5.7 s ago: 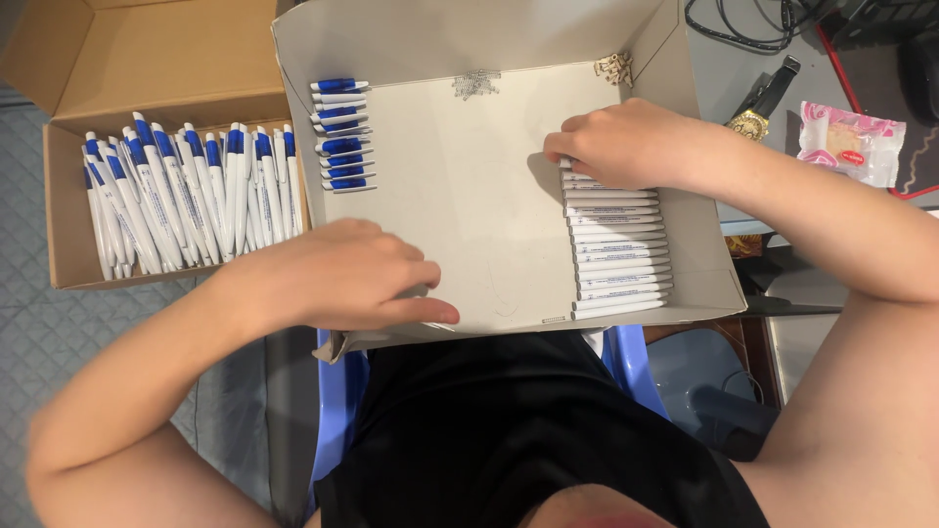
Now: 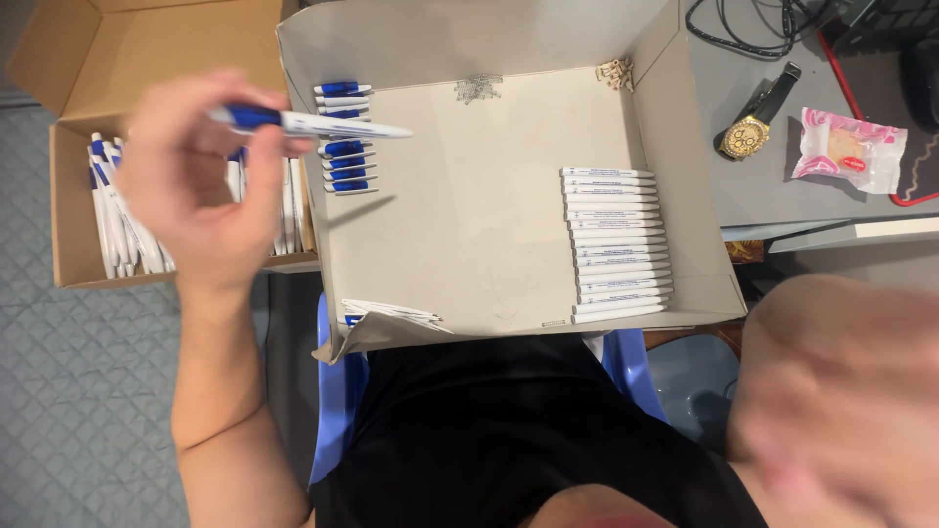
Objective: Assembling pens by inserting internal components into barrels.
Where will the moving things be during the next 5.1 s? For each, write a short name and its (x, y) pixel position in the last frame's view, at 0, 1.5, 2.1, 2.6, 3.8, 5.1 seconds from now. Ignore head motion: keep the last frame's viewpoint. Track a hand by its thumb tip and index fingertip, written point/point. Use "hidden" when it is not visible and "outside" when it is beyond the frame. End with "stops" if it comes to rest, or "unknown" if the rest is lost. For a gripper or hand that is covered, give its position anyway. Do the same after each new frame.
white pen with printed barrel: (326, 126) (521, 209) (519, 209) (516, 206) (512, 208) (513, 169)
blue pen clicker cap: (249, 117) (460, 216) (462, 219) (462, 217) (458, 214) (459, 175)
left hand: (263, 111)/(241, 91) (442, 228)/(457, 199) (447, 232)/(459, 212) (448, 229)/(461, 212) (453, 212)/(463, 195) (440, 190)/(457, 163)
right hand: (759, 437)/(746, 409) (584, 198)/(588, 217) (589, 192)/(590, 216) (589, 189)/(593, 211) (584, 189)/(591, 214) (585, 159)/(584, 191)

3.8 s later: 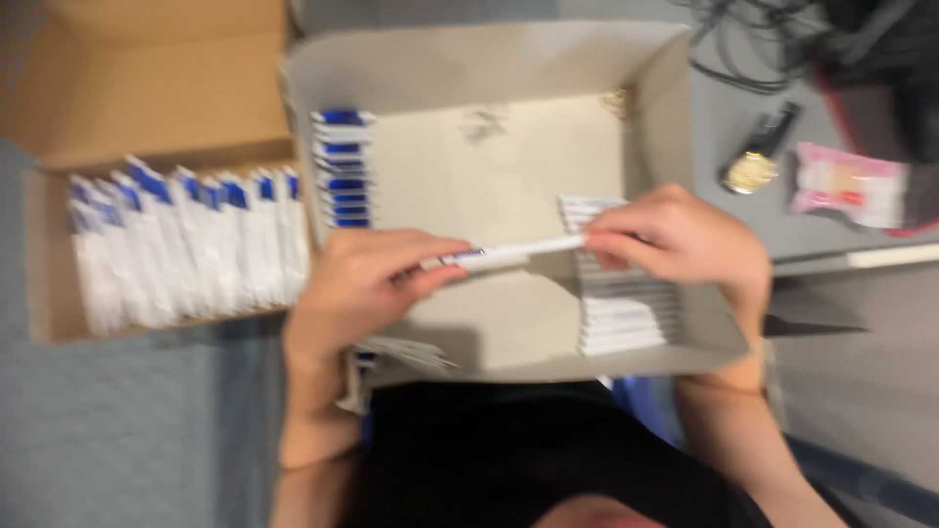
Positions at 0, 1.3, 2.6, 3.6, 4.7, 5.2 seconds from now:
white pen with printed barrel: (516, 251) (517, 211) (526, 203) (526, 248) stops
blue pen clicker cap: (461, 258) (462, 219) (464, 214) (467, 260) (474, 253) (470, 261)
left hand: (457, 258)/(467, 242) (442, 236)/(459, 208) (457, 229)/(454, 211) (453, 279)/(465, 253) (447, 255)/(463, 255) (581, 497)/(633, 448)
right hand: (587, 228)/(595, 252) (588, 199)/(588, 230) (590, 191)/(599, 224) (592, 239)/(585, 248) stops

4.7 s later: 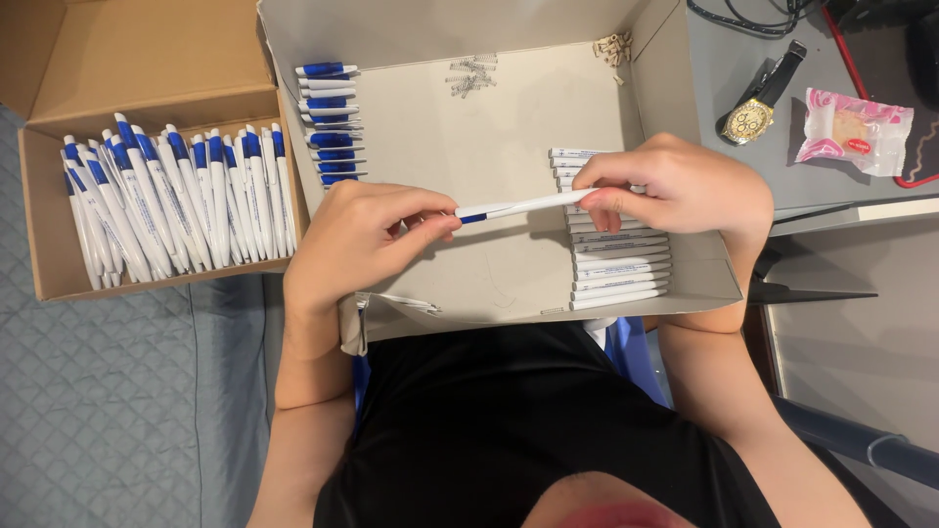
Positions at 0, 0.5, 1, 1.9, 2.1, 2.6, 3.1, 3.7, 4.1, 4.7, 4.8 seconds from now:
left hand: (442, 216)/(458, 216) (567, 447)/(620, 398) (565, 503)/(560, 466) (462, 238)/(474, 218) (460, 231)/(474, 217) (457, 231)/(474, 213) (457, 238)/(471, 202) (444, 223)/(463, 209) (449, 220)/(465, 218) (451, 212)/(448, 246) (450, 211)/(447, 247)

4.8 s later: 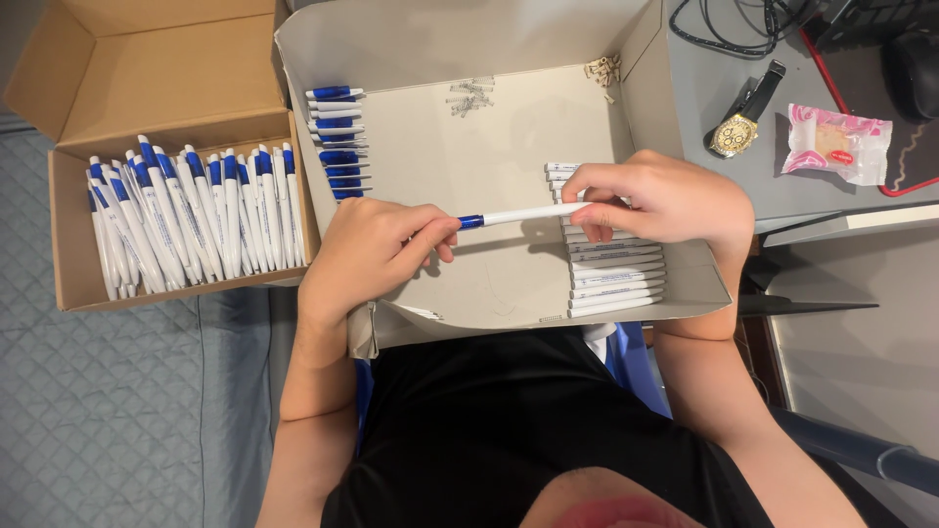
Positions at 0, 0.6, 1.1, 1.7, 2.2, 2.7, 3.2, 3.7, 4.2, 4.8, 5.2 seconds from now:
left hand: (451, 217)/(448, 251) (450, 233)/(462, 201) (449, 226)/(468, 219) (453, 224)/(449, 254) (450, 234)/(460, 204) (448, 230)/(449, 219) (451, 232)/(454, 229) (455, 237)/(462, 206) (449, 229)/(462, 217) (453, 230)/(466, 223) (452, 245)/(465, 219)

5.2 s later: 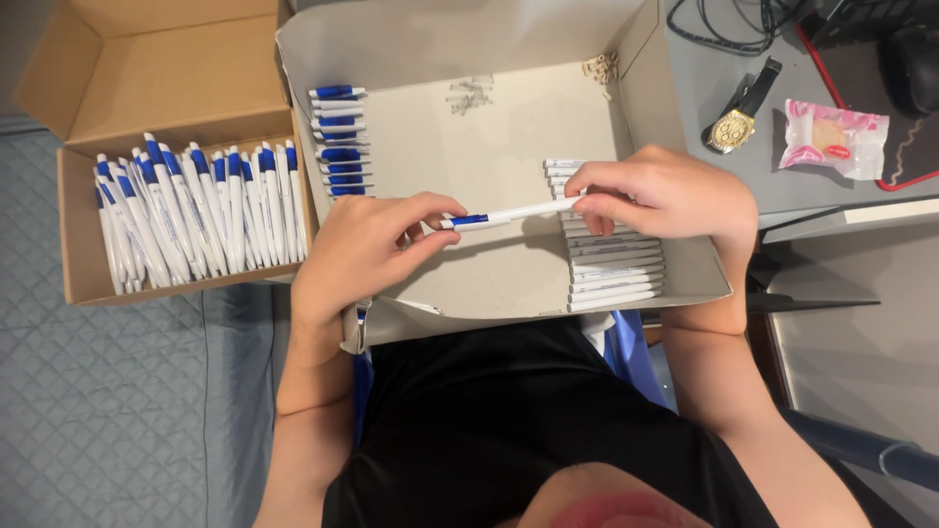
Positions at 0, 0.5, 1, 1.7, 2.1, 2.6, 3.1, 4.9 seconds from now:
white pen with printed barrel: (524, 211) (524, 215) (525, 216) (522, 209) (525, 214) (547, 198) (552, 200) (553, 212)
blue pen clicker cap: (468, 220) (467, 226) (467, 228) (462, 218) (462, 223) (440, 201) (418, 122) hidden
left hand: (449, 237)/(462, 212) (444, 236)/(461, 230) (442, 226)/(455, 236) (447, 232)/(461, 208) (449, 228)/(465, 216) (427, 207)/(436, 193) (399, 122)/(407, 115) unknown
right hand: (581, 201)/(576, 210) (581, 202)/(577, 214) (577, 211)/(571, 209) (578, 202)/(571, 212) (580, 208)/(571, 209) (583, 200)/(575, 202) (585, 198)/(575, 199) (576, 223)/(575, 221)

